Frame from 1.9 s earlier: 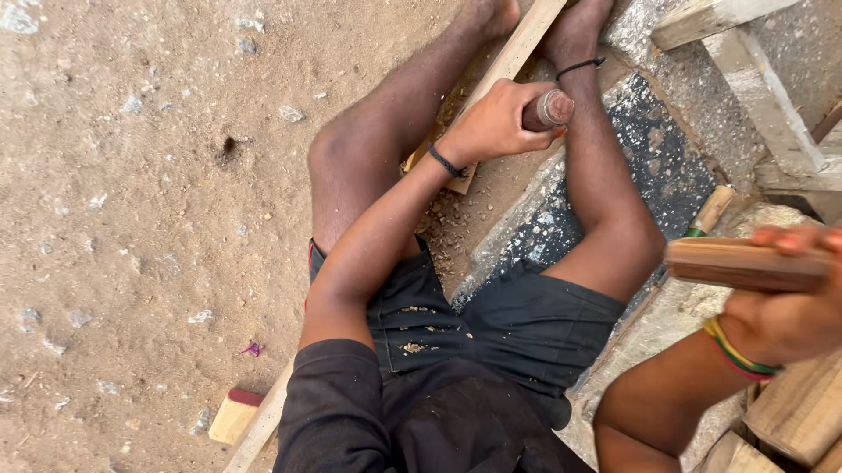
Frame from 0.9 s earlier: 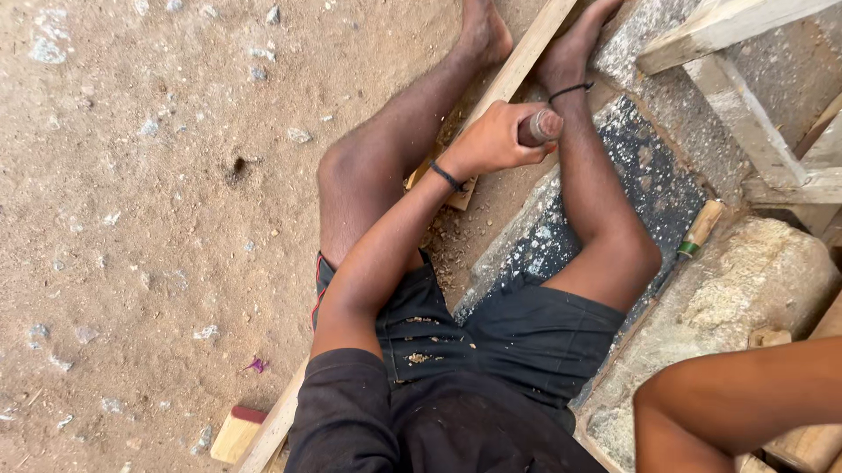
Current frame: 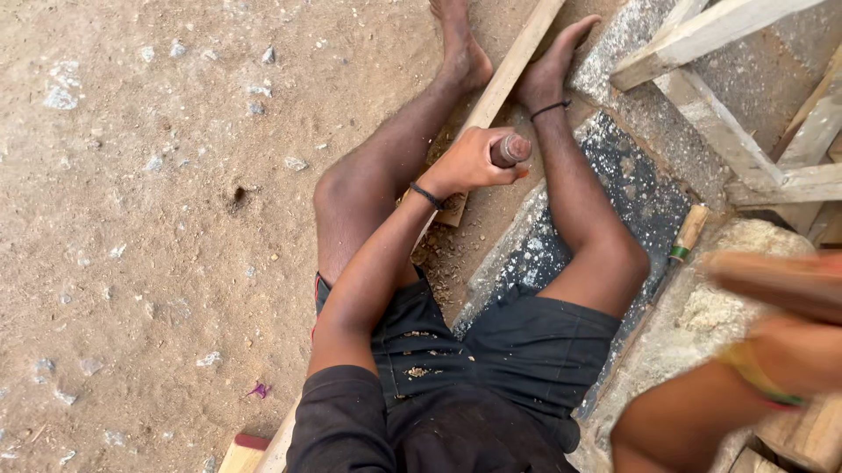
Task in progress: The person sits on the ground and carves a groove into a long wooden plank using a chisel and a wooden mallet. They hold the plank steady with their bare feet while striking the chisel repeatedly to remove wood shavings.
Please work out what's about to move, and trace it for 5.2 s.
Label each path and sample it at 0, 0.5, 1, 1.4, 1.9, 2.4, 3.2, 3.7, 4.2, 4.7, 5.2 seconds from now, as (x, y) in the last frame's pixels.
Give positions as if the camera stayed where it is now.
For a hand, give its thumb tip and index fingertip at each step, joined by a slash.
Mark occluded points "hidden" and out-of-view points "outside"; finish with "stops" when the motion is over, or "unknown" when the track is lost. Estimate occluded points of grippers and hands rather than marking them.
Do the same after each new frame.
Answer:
chisel with dark wooden handle: (508, 152) (488, 148) (483, 172) (465, 151) (437, 135) (446, 123) (508, 156) (501, 156) (505, 147) (470, 169) (492, 154)
wooden mallet: (796, 286) (555, 155) (718, 229) (741, 298) (647, 235) (654, 226) (683, 157) (797, 277) (699, 236) (622, 204) (602, 189)
left hand: (524, 177)/(509, 160) (504, 179)/(507, 163) (504, 185)/(498, 159) (502, 139)/(484, 135) (476, 145)/(458, 143) (486, 135)/(466, 132) (525, 175)/(510, 160) (517, 177)/(506, 163) (520, 174)/(513, 158) (499, 187)/(487, 173) (511, 175)/(493, 159)
right hand: (580, 85)/(620, 78) (583, 232)/(612, 211) (616, 287)/(635, 283) (665, 298)/(672, 298) (594, 288)/(594, 288) (602, 276)/(604, 275) (629, 245)/(663, 243) (631, 231)/(676, 221) (541, 54)/(588, 31) (563, 290)/(585, 293) (532, 10)/outside

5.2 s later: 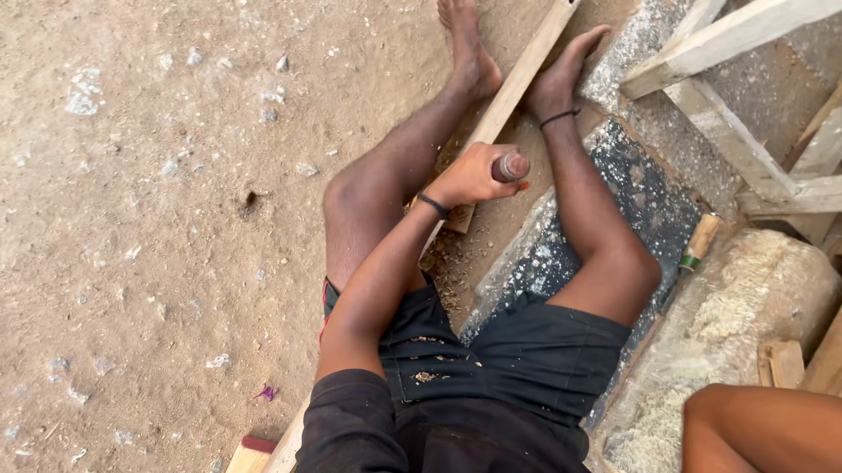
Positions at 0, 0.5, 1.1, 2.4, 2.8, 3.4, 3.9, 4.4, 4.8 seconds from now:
chisel with dark wooden handle: (507, 168) (505, 184) (505, 180) (513, 213) (478, 226) (517, 189) (515, 148) (453, 142) (451, 128)
wooden mallet: (613, 203) (592, 188) hidden (537, 254) (524, 242) (516, 241) (512, 245) (513, 243) (508, 239)
left hand: (525, 188)/(508, 173) (514, 196)/(515, 182) (521, 200)/(508, 190) (526, 228)/(524, 210) (498, 241)/(487, 226) (537, 183)/(526, 180) (547, 143)/(535, 136) (487, 148)/(468, 156) (484, 134)/(462, 143)
right hand: (548, 34)/(604, 24) (588, 273)/(618, 251) (560, 71)/(581, 64) (513, 300)/(515, 308) (505, 294)/(507, 301) (501, 285)/(503, 291) (497, 290)/(498, 299) (499, 291)/(502, 295) (494, 285)/(496, 286)

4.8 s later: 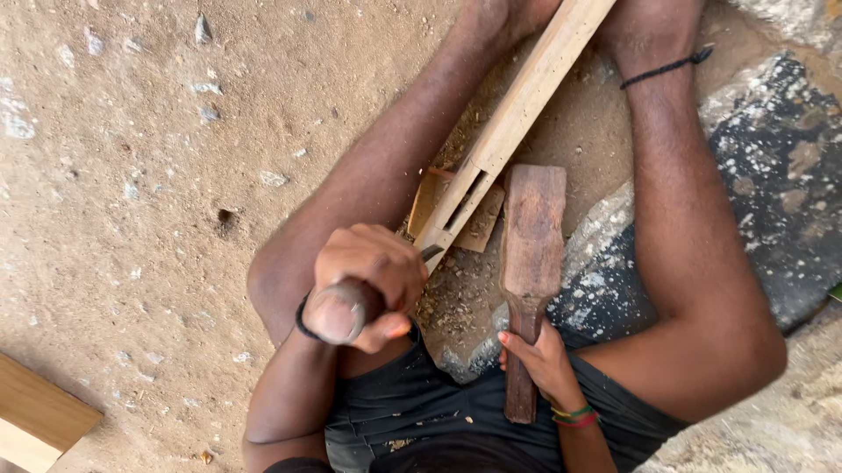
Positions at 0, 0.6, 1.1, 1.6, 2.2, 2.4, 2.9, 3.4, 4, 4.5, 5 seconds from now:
chisel with dark wooden handle: (358, 298) (438, 321) (466, 351) (544, 376) (535, 347) (531, 338) (543, 346) (529, 330) (515, 336) (525, 328) (527, 331)
wooden mallet: (531, 260) (532, 272) (527, 287) (523, 312) (520, 299) (521, 297) (524, 300) (535, 303) (549, 306) outside outside
left hand: (409, 319)/(386, 306) (477, 345)/(460, 328) (488, 374)/(483, 351) (539, 402)/(564, 363) (541, 377)/(559, 341) (539, 372)/(558, 329) (551, 379)/(571, 338) (551, 362)/(553, 309) (541, 369)/(535, 319) (553, 367)/(544, 325) (547, 369)/(549, 329)
right hand: (502, 333)/(509, 324) (504, 338)/(512, 335) (499, 341)/(506, 342) stops

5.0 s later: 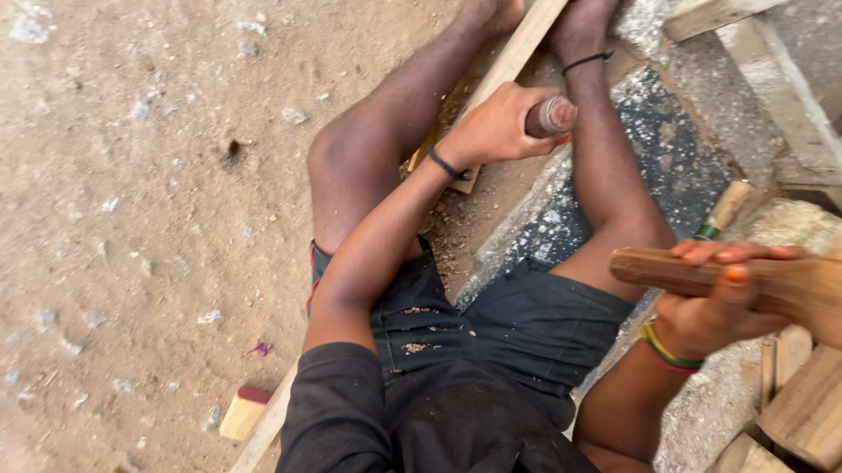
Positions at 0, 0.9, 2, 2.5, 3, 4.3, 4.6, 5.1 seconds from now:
chisel with dark wooden handle: (545, 118) (523, 140) (443, 91) (489, 100) (529, 135) (535, 95) (526, 107) (518, 108)
wooden mallet: (776, 282) (661, 194) (637, 198) (636, 189) (639, 186) (811, 247) (629, 116) outside
left hand: (558, 145)/(560, 115) (539, 156)/(531, 133) (487, 110)/(467, 101) (513, 126)/(499, 107) (537, 160)/(538, 135) (553, 129)/(543, 107) (548, 136)/(543, 115) (535, 135)/(525, 118)
right hand: (735, 258)/(781, 245) (592, 257)/(600, 262) (597, 259)/(593, 256) (594, 252)/(592, 249) (593, 248)/(592, 247) (794, 229)/(794, 228) (641, 215)/(686, 200) (757, 246)/(782, 252)

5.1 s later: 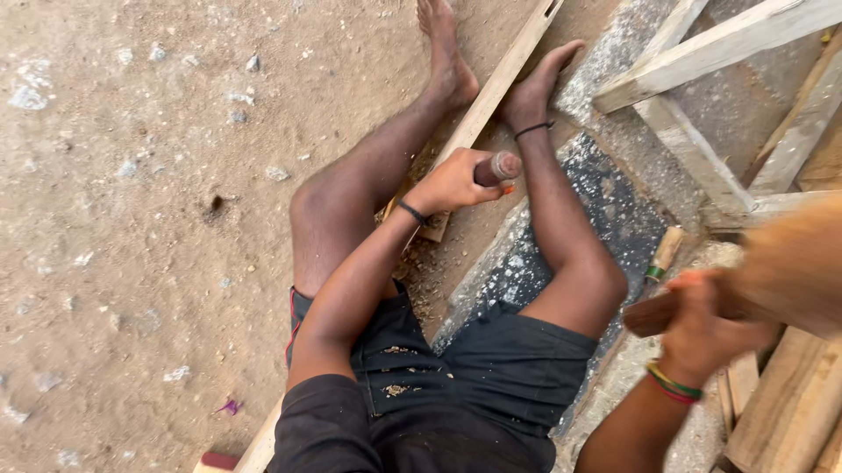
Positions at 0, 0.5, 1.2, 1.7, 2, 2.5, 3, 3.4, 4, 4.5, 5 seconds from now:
chisel with dark wooden handle: (491, 171) (494, 163) (494, 170) (491, 182) (495, 166) (497, 168) (502, 172) (490, 171) (479, 159) (478, 176) (488, 181)
wooden mallet: (783, 279) (762, 264) (784, 297) (559, 184) (650, 196) (604, 202) (566, 207) (757, 284) (546, 156) (773, 326) (704, 184)
right hand: (690, 274)/(710, 279) (586, 235)/(620, 219) (650, 272)/(672, 270) (591, 245)/(627, 231) (581, 268)/(606, 265) (542, 49)/(589, 39) (560, 268)/(595, 250) (590, 212)/(645, 211) (557, 232)/(595, 211) (607, 210)/(647, 214) (562, 215)/(602, 192)

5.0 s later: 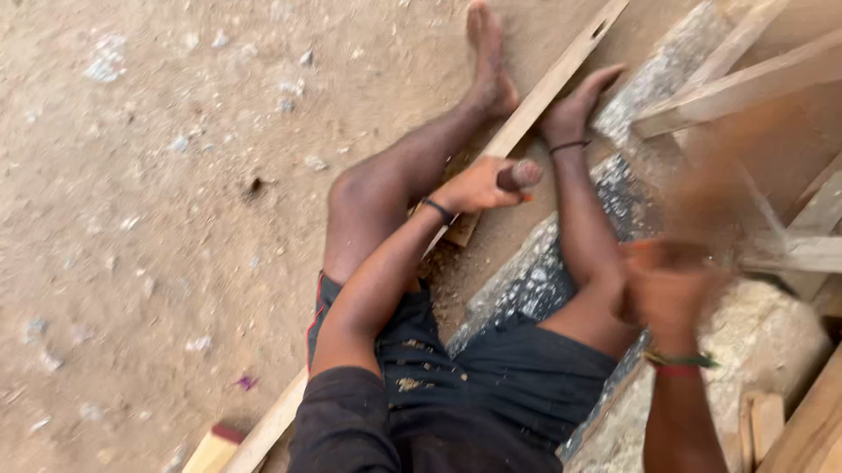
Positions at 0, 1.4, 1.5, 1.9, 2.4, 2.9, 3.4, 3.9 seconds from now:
chisel with dark wooden handle: (513, 177) (504, 175) (506, 166) (508, 170) (501, 183) (517, 176) (479, 188) (483, 230)
wooden mallet: (737, 184) (578, 198) (610, 190) (772, 242) (586, 203) (521, 246) (492, 244) (476, 265)
left hand: (523, 196)/(521, 182) (516, 188)/(523, 173) (517, 194)/(517, 182) (520, 193)/(511, 181) (516, 204)/(506, 192) (536, 197)/(532, 177) (497, 208)/(479, 194) (506, 230)/(497, 224)
right hand: (586, 216)/(627, 196) (585, 267)/(617, 245) (604, 267)/(636, 253) (632, 261)/(663, 248) (567, 270)/(601, 247) (514, 298)/(518, 296) (492, 273)/(508, 273) (504, 267)/(515, 257)

